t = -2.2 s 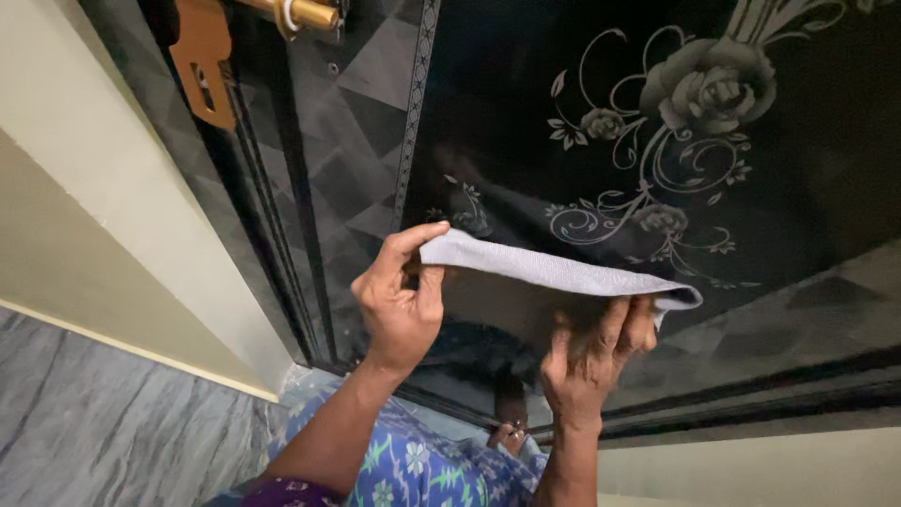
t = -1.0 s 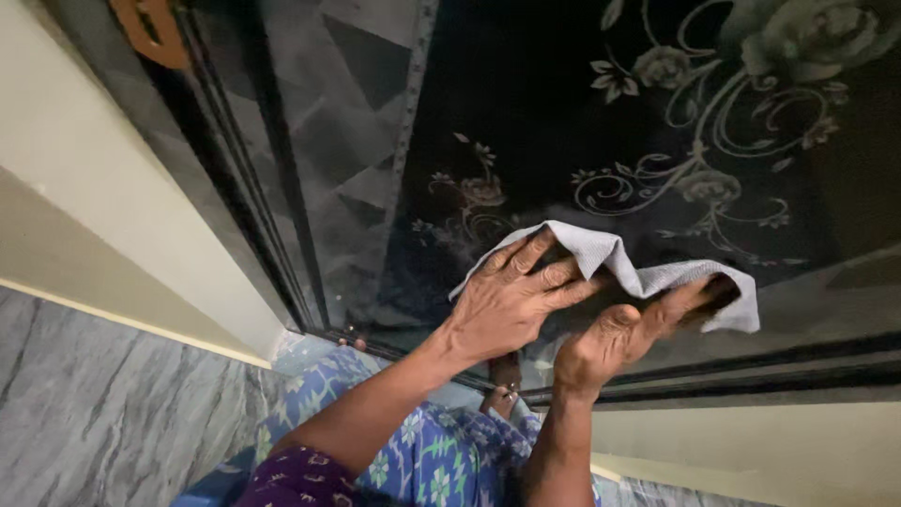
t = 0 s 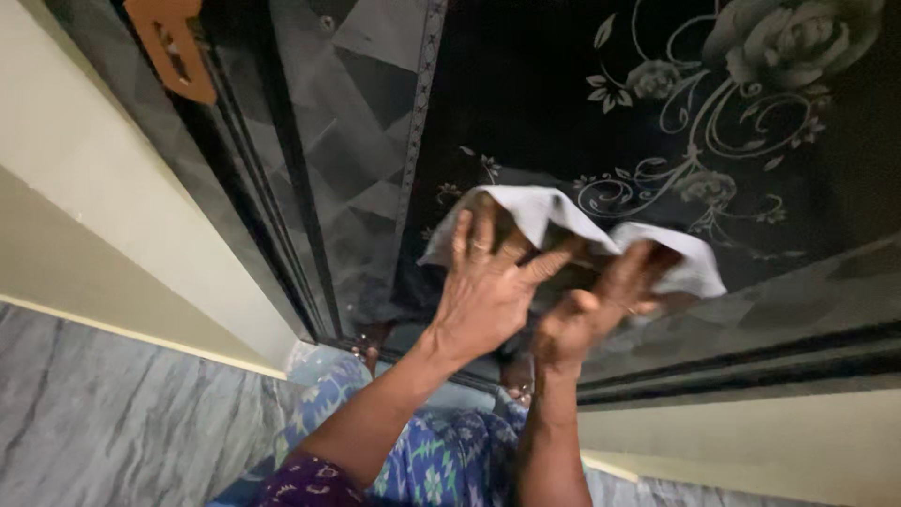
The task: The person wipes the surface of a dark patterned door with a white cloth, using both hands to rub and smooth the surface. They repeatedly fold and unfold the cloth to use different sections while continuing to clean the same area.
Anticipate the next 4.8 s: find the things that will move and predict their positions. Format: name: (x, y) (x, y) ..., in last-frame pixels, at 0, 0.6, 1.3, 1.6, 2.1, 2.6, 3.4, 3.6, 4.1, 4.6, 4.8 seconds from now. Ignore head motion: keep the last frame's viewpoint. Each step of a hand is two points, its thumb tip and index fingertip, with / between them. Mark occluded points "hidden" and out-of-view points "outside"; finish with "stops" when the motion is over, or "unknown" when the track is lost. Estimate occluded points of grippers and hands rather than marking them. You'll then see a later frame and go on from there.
white cloth: (584, 237) (505, 219) (620, 280) (564, 254) (474, 227) (610, 274) (567, 239) (622, 272) (486, 217) (600, 243) (586, 247)
left hand: (538, 273)/(574, 247) (489, 234)/(486, 180) (542, 291)/(591, 275) (520, 269)/(543, 235) (468, 228)/(460, 188) (540, 279)/(580, 262) (516, 262)/(558, 238) (543, 294)/(586, 281) (453, 218)/(453, 176) (520, 247)/(528, 218) (514, 242)/(500, 200)
right hand: (583, 299)/(627, 243) (490, 294)/(525, 224) (609, 315)/(657, 303) (545, 303)/(580, 267) (462, 305)/(510, 235) (609, 314)/(651, 291) (544, 308)/(594, 271) (622, 325)/(673, 308) (476, 300)/(522, 228) (607, 291)/(692, 271) (603, 287)/(677, 265)

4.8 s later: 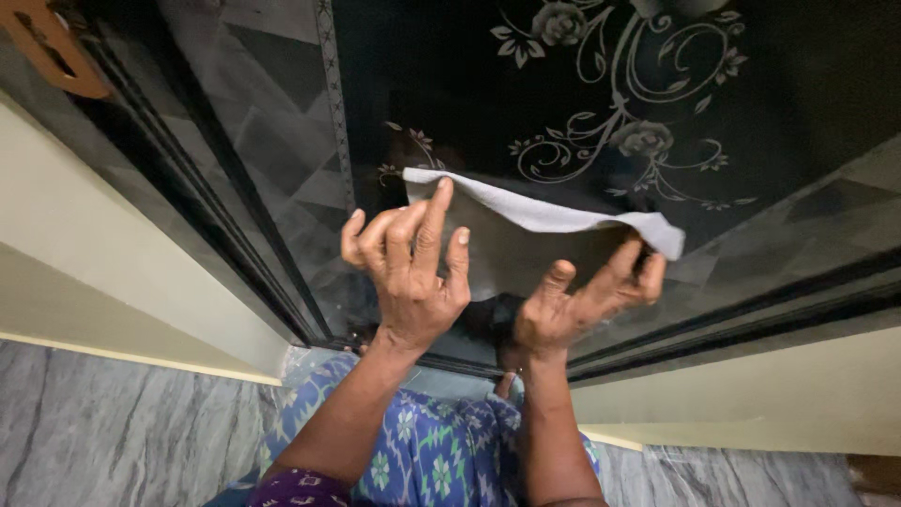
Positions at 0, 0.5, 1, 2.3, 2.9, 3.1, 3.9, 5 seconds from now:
white cloth: (538, 225) (431, 244) (531, 241) (564, 227) (480, 222) (579, 245) (427, 223) (441, 221)
left hand: (464, 228)/(442, 186) (411, 211)/(373, 194) (459, 232)/(462, 217) (500, 255)/(508, 235) (457, 235)/(469, 205) (518, 268)/(555, 242) (426, 217)/(404, 176) (432, 222)/(424, 181)
right hand: (560, 265)/(635, 233) (456, 264)/(492, 231) (579, 257)/(621, 249) (538, 249)/(583, 224) (477, 278)/(509, 218) (567, 281)/(594, 233) (431, 302)/(444, 228) (437, 294)/(459, 222)

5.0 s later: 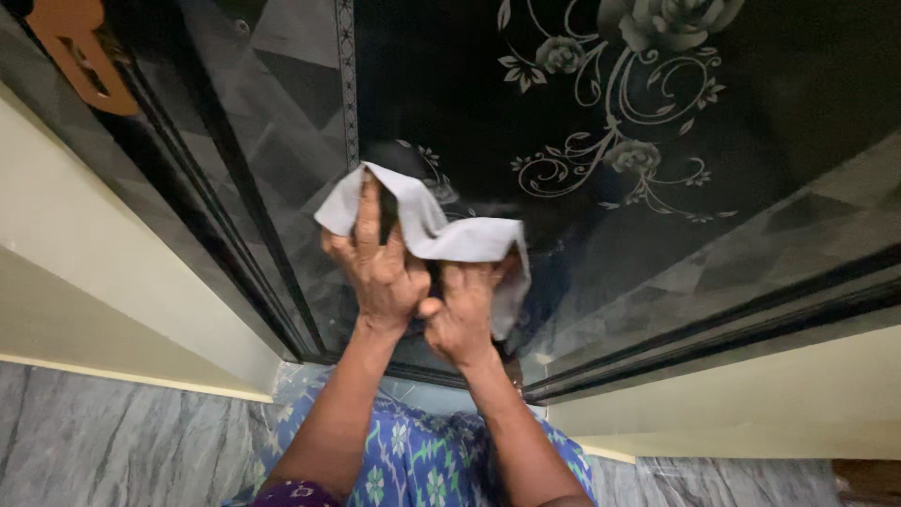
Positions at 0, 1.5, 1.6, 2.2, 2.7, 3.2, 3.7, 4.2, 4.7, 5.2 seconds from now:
white cloth: (428, 234) (424, 236) (459, 237) (523, 241) (423, 232) (552, 251) (505, 261) (494, 254) (483, 243) (493, 269)
left hand: (419, 235)/(411, 195) (417, 236)/(416, 202) (439, 245)/(450, 218) (468, 254)/(487, 229) (421, 228)/(417, 196) (503, 279)/(530, 255) (472, 264)/(484, 243) (466, 260)/(475, 237) (456, 255)/(470, 223) (464, 262)/(473, 242)
right hand: (424, 304)/(445, 235) (434, 316)/(450, 238) (462, 312)/(482, 237) (519, 298)/(532, 258) (424, 309)/(447, 234) (538, 308)/(559, 236) (491, 309)/(498, 263) (486, 306)/(497, 258) (474, 295)/(483, 249) (487, 297)/(481, 277)

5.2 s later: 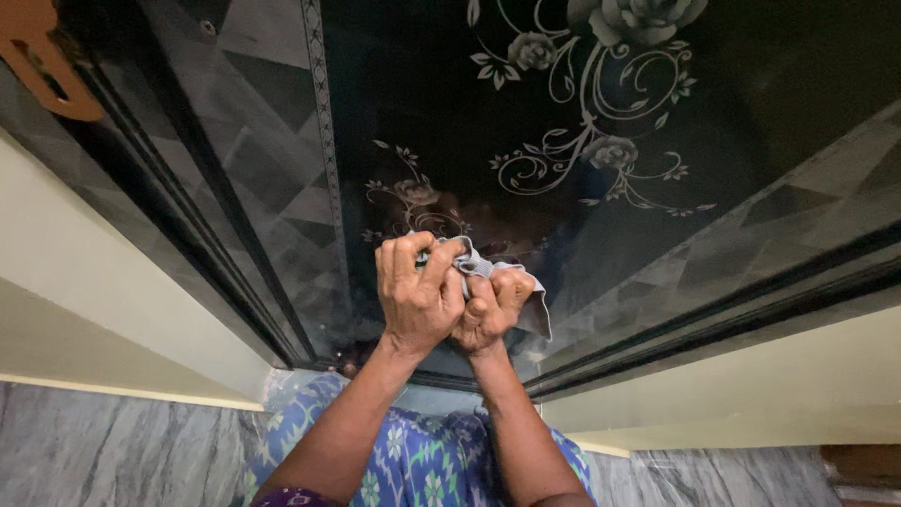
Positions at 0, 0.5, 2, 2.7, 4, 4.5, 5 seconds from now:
white cloth: (479, 270) (484, 245) (480, 234) (473, 239) (475, 231) (483, 221) (481, 229)
left hand: (450, 264)/(458, 244) (438, 249)/(445, 216) (464, 250)/(469, 211) (442, 256)/(442, 230) (447, 255)/(451, 219) (462, 247)/(471, 202) (452, 255)/(463, 217)
right hand: (474, 298)/(467, 278) (487, 289)/(501, 250) (473, 260)/(491, 229) (447, 265)/(456, 233) (456, 261)/(479, 225) (460, 256)/(480, 215) (460, 261)/(476, 225)

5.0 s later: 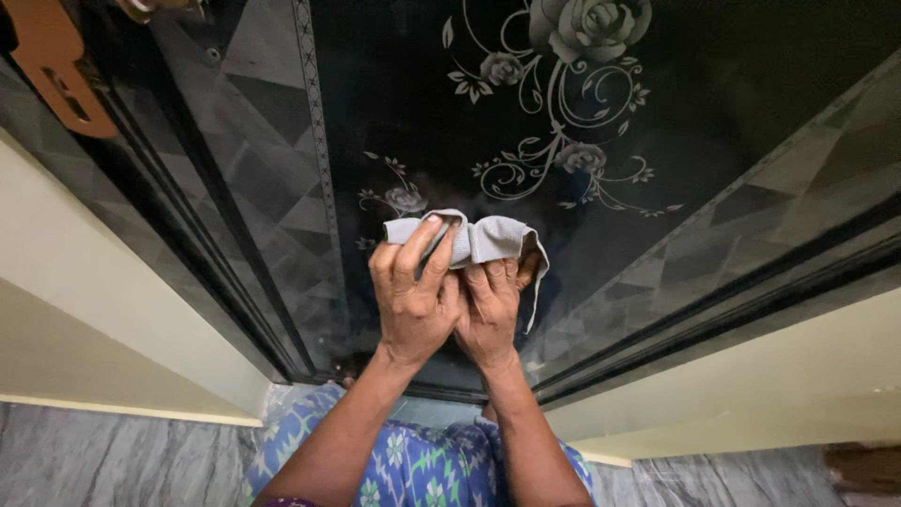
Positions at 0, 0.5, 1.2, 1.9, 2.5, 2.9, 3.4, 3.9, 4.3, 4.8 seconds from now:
white cloth: (472, 242) (474, 241) (460, 239) (452, 253) stops
left hand: (444, 268)/(452, 231) (443, 269)/(452, 231) (427, 260)/(427, 227) (424, 270)/(416, 238) stops
right hand: (452, 274)/(466, 239) (455, 273)/(466, 238) (436, 271)/(443, 237) (434, 280)/(440, 252) stops

